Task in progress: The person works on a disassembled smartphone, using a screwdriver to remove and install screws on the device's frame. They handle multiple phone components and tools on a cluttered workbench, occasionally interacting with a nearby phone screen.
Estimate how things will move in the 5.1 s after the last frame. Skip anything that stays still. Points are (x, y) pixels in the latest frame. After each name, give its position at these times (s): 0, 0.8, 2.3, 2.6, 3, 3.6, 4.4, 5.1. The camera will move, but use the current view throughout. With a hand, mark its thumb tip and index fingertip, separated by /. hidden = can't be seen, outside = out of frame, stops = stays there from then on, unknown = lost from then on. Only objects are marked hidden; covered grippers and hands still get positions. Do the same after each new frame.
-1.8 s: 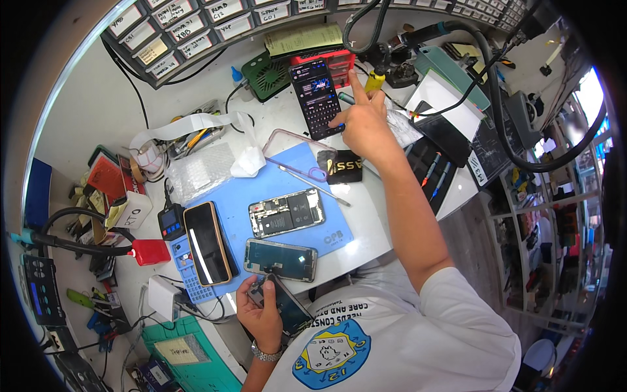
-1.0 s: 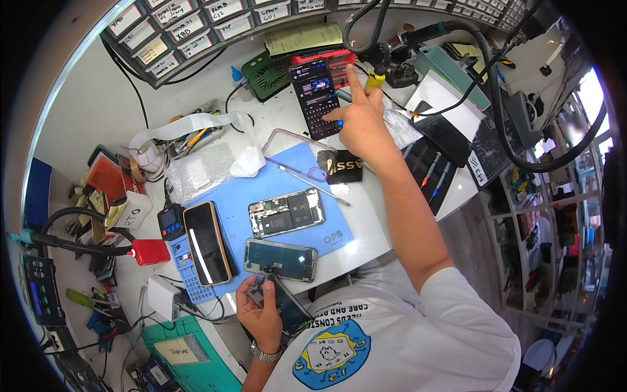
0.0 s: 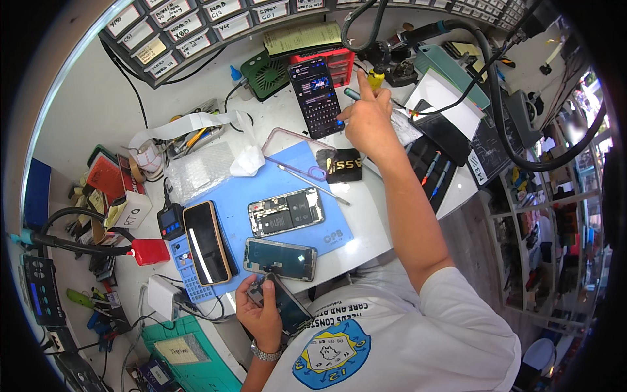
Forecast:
green and black precision screwdriver: (359, 98) (339, 104) (359, 98) (357, 99) (357, 98) (341, 102) (340, 101) (350, 102)
right hand: (356, 128)/(339, 118) (344, 134)/(316, 122) (357, 129)/(339, 119) (356, 129)/(337, 120) (355, 128)/(334, 118) (344, 134)/(317, 120) (342, 133)/(316, 120) (347, 130)/(332, 125)

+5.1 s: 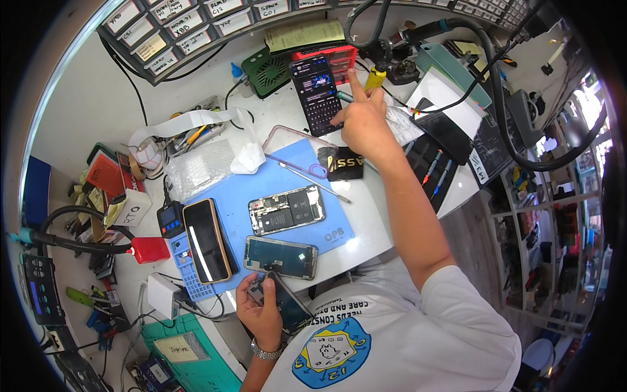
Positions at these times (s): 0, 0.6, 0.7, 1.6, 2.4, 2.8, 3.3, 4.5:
green and black precision screwdriver: (352, 100) (357, 94) (357, 93) (355, 98) (358, 83) (295, 165) (276, 254) (258, 189)
right hand: (348, 128)/(334, 123) (354, 124)/(333, 111) (352, 123)/(331, 109) (349, 126)/(333, 118) (349, 106)/(323, 83) (305, 190)/(263, 182) (274, 261)/(278, 228) (250, 199)/(257, 154)

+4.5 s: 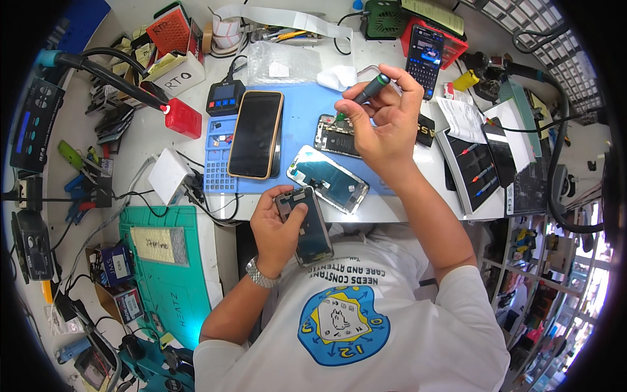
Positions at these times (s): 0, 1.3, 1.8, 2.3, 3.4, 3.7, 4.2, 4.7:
green and black precision screwdriver: (360, 99) (333, 138) (321, 152) stops
right hand: (343, 104)/(380, 68) (319, 148)/(344, 109) (309, 163)/(328, 121) (307, 165)/(325, 124) (304, 167)/(331, 121) (307, 171)/(327, 124) stops

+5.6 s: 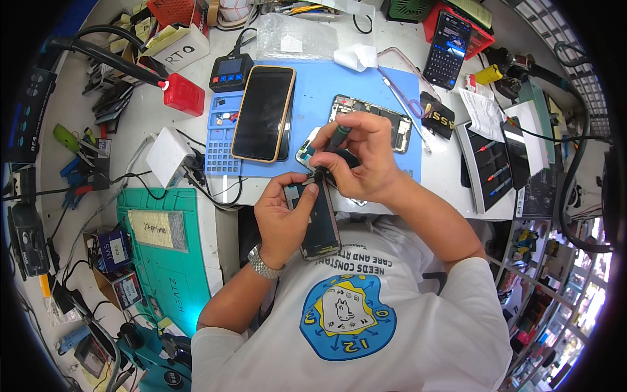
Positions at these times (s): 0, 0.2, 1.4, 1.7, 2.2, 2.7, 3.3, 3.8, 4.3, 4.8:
black phone display assembly: (315, 217) (314, 214) (314, 214) (314, 214) (314, 214) (313, 213) (310, 215) (305, 214) (311, 203) (349, 83)
green and black precision screwdriver: (331, 147) (331, 146) (323, 151) (322, 155) (319, 154) (318, 154) (321, 151) (310, 145) (372, 63) hidden
right hand: (318, 158)/(338, 120) (319, 156)/(337, 119) (320, 158)/(323, 133) (319, 164)/(317, 142) (322, 162)/(313, 140) (327, 156)/(312, 143) (322, 159)/(314, 146) (313, 157)/(305, 137) (376, 90)/(377, 49) (416, 78)/(415, 65)

